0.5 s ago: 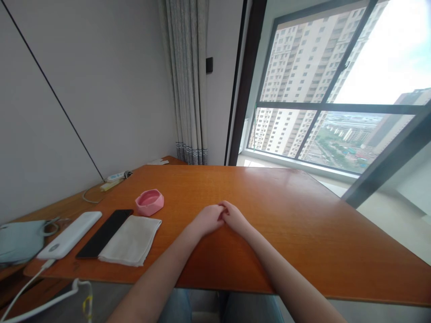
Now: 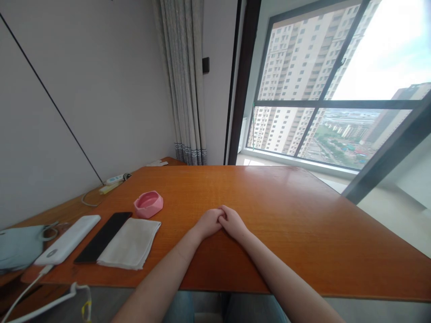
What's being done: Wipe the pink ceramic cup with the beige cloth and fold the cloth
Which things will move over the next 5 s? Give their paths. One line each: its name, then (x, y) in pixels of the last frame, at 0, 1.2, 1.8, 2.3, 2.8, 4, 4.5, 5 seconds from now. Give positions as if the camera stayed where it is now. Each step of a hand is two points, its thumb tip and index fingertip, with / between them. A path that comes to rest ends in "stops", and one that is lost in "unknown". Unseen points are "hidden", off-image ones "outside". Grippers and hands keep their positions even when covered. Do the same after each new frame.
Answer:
pink ceramic cup: (148, 204) (148, 204) (150, 200) (208, 206) (224, 214) (223, 216) (223, 216) (224, 227)
beige cloth: (129, 242) (129, 242) (129, 242) (129, 242) (129, 242) (139, 241) (149, 235) (238, 203)
left hand: (222, 222)/(226, 222) (220, 222)/(223, 222) (159, 205)/(155, 204) (211, 220)/(209, 219) (227, 230)/(226, 228) (132, 227)/(125, 228) (143, 217)/(142, 216) (218, 189)/(215, 185)
right hand: (221, 217)/(216, 214) (221, 217)/(216, 217) (220, 217)/(215, 216) (232, 198)/(229, 202) (231, 201)/(230, 206) (232, 199)/(230, 201) (233, 200)/(230, 199) (250, 188)/(228, 196)

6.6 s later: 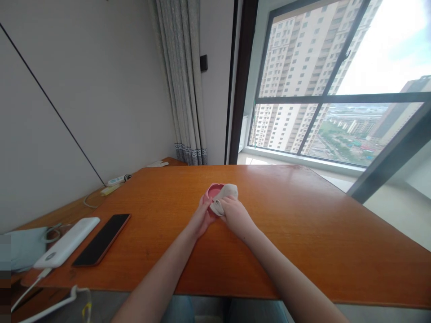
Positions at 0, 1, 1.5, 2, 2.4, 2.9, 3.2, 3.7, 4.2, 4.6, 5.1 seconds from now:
beige cloth: (226, 197) (222, 197) (217, 201) (219, 197) (216, 202) (216, 199) (217, 202) (216, 199) (222, 199) (215, 201) (219, 199)
right hand: (218, 214)/(218, 213) (216, 211)/(218, 214) (212, 216)/(218, 216) (212, 212)/(215, 213) (210, 218)/(215, 216) (212, 215)/(213, 214) (210, 216)/(215, 216) (210, 216)/(214, 216) (213, 211)/(218, 213) (214, 214)/(215, 217) (216, 213)/(216, 214)

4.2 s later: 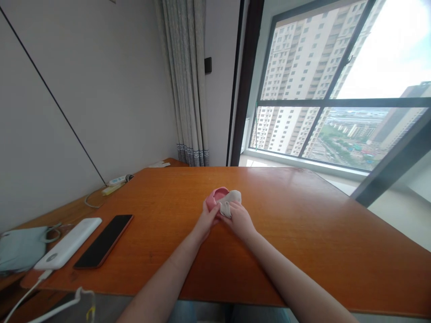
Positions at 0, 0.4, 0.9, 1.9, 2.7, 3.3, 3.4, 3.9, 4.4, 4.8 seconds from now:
pink ceramic cup: (216, 198) (212, 199) (214, 197) (212, 200) (213, 199) (218, 208) (216, 208) (211, 201) (227, 217) (215, 208)
beige cloth: (229, 201) (223, 202) (226, 200) (222, 204) (248, 190) (232, 194) (229, 197) (223, 200) (232, 199) (227, 198)
left hand: (220, 202)/(214, 196) (209, 198)/(208, 192) (212, 198)/(208, 191) (209, 197)/(204, 191) (204, 195)/(208, 193) (213, 199)/(214, 195) (212, 199)/(213, 195) (211, 198)/(208, 193) (216, 201)/(227, 204) (209, 197)/(215, 195)
right hand: (219, 212)/(224, 215) (221, 216)/(221, 219) (222, 215)/(221, 216) (221, 215)/(219, 219) (243, 193)/(239, 192) (233, 203)/(228, 192) (230, 209)/(223, 192) (220, 211)/(219, 195) (237, 198)/(231, 200) (229, 204)/(226, 190)

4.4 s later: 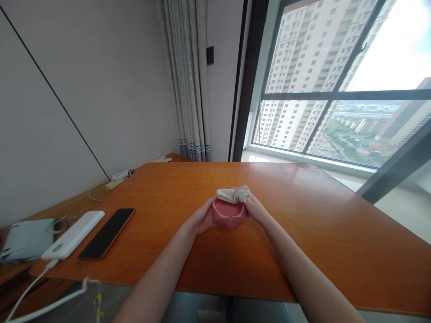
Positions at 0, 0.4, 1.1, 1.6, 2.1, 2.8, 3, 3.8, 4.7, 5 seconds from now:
pink ceramic cup: (228, 212) (216, 203) (226, 208) (218, 203) (221, 203) (224, 207) (217, 201) (208, 194) (212, 192) (227, 195)
beige cloth: (233, 195) (228, 193) (232, 192) (230, 191) (232, 191) (232, 190) (230, 191) (221, 193) (229, 197) (242, 188)
left hand: (216, 196)/(228, 199) (210, 192)/(215, 190) (212, 192)/(225, 194) (210, 192)/(214, 187) (213, 193)/(220, 190) (214, 195)/(222, 193) (209, 192)/(216, 189) (205, 190)/(208, 182) (206, 190)/(203, 182) (218, 198)/(213, 184)
right hand: (238, 194)/(232, 195) (230, 199)/(227, 185) (236, 193)/(230, 186) (231, 199)/(228, 184) (233, 195)/(230, 185) (234, 195)/(228, 186) (231, 198)/(227, 185) (225, 211)/(216, 194) (227, 197)/(225, 189) (240, 188)/(236, 181)

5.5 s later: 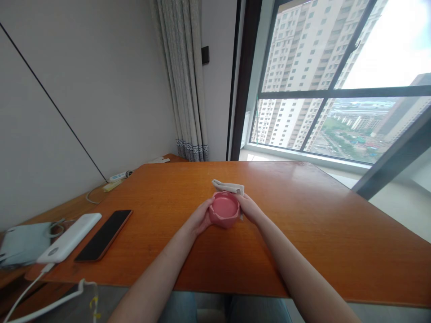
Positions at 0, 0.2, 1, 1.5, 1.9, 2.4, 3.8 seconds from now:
pink ceramic cup: (224, 209) (218, 201) (218, 217) (214, 199) (221, 201) (215, 200) (219, 204)
beige cloth: (229, 188) (232, 188) (221, 194) (229, 190) (234, 186) (230, 189) (232, 190)
left hand: (215, 198)/(221, 197) (209, 193)/(214, 189) (214, 198)/(221, 198) (206, 192)/(210, 187) (209, 192)/(219, 190) (207, 191)/(213, 189) (214, 198)/(213, 192)
right hand: (231, 190)/(224, 189) (230, 191)/(227, 184) (225, 196)/(218, 196) (225, 194)/(224, 184) (232, 188)/(228, 179) (227, 192)/(223, 187) (228, 191)/(224, 183)

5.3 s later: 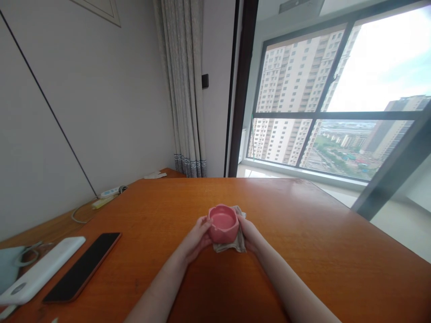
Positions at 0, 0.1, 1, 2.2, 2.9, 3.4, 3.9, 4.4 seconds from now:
beige cloth: (237, 237) (240, 242) (231, 235) (236, 232) (237, 237) (238, 234) (237, 230) (235, 228)
left hand: (213, 220)/(214, 216) (218, 229)/(218, 216) (211, 219)/(205, 213) (215, 221)/(214, 220) (212, 218)/(216, 214) (210, 217)/(217, 218) (215, 222)/(217, 219) (217, 226)/(215, 216)

